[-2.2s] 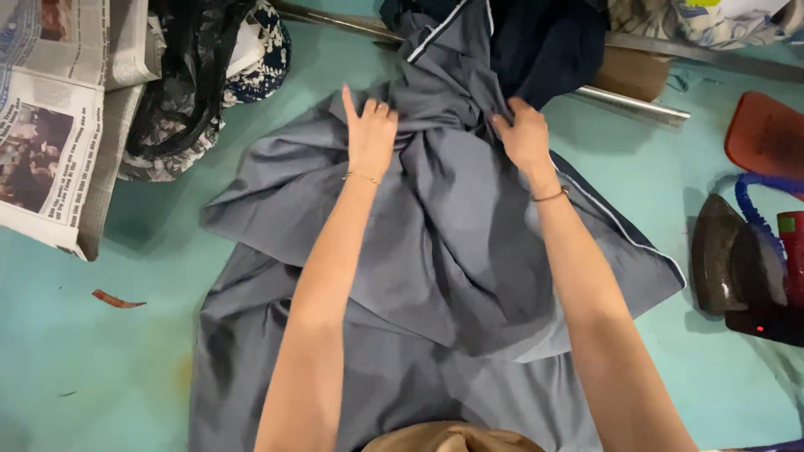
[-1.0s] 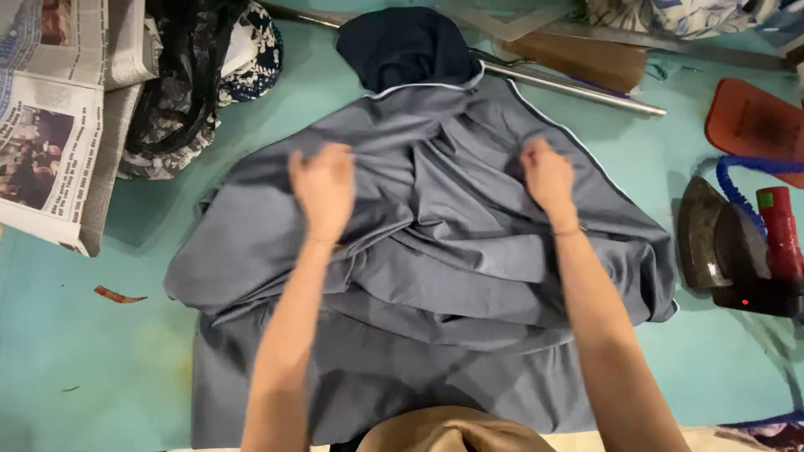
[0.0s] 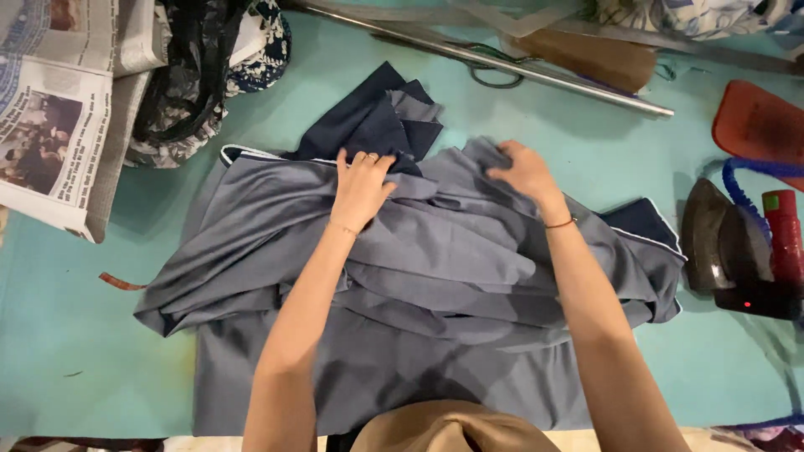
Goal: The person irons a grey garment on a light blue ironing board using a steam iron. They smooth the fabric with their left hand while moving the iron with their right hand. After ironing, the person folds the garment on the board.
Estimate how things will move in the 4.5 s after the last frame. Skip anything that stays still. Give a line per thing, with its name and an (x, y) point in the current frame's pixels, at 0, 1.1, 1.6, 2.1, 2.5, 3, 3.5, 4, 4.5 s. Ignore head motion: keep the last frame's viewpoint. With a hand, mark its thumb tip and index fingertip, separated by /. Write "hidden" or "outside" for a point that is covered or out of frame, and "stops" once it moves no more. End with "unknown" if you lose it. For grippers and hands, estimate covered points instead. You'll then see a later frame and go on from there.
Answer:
grey and navy fabric with white edging: (415, 270) (414, 266) (404, 260) (412, 288) (409, 297) (413, 286) (413, 288) (430, 287) (417, 280)
left hand: (392, 185)/(389, 156) (108, 327)/(94, 333) outside unknown
right hand: (491, 171)/(499, 147) (499, 195)/(503, 174) (512, 110)/(508, 111) (502, 352)/(496, 339) (629, 257)/(627, 242) (635, 262)/(642, 265) (618, 262)/(607, 245) (597, 288)/(583, 280) (460, 254)/(458, 243)

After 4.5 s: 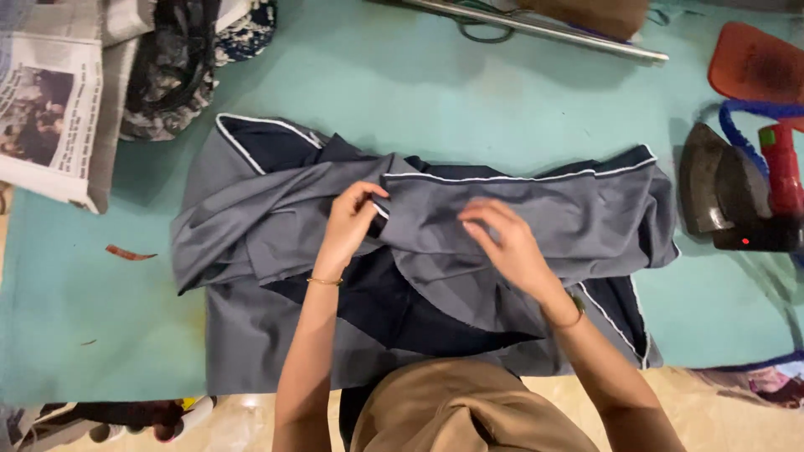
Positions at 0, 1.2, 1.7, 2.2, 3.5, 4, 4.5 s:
grey and navy fabric with white edging: (421, 257) (415, 267) (424, 222) (427, 234) hidden (399, 232) (389, 254)
left hand: (376, 205)/(384, 197) (422, 201)/(419, 187) (386, 297)/(380, 263) (322, 314)/(308, 282) unknown
right hand: (463, 230)/(461, 219) (447, 179)/(444, 171) unknown

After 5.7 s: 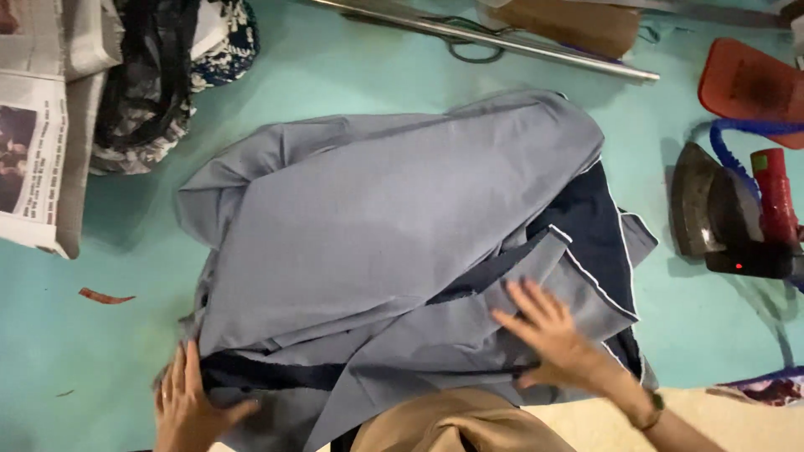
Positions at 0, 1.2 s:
grey and navy fabric with white edging: (408, 257) (443, 223)
left hand: (252, 390)/(193, 338) (281, 169)/(233, 136)
right hand: (526, 375)/(497, 300) (559, 98)/(588, 51)

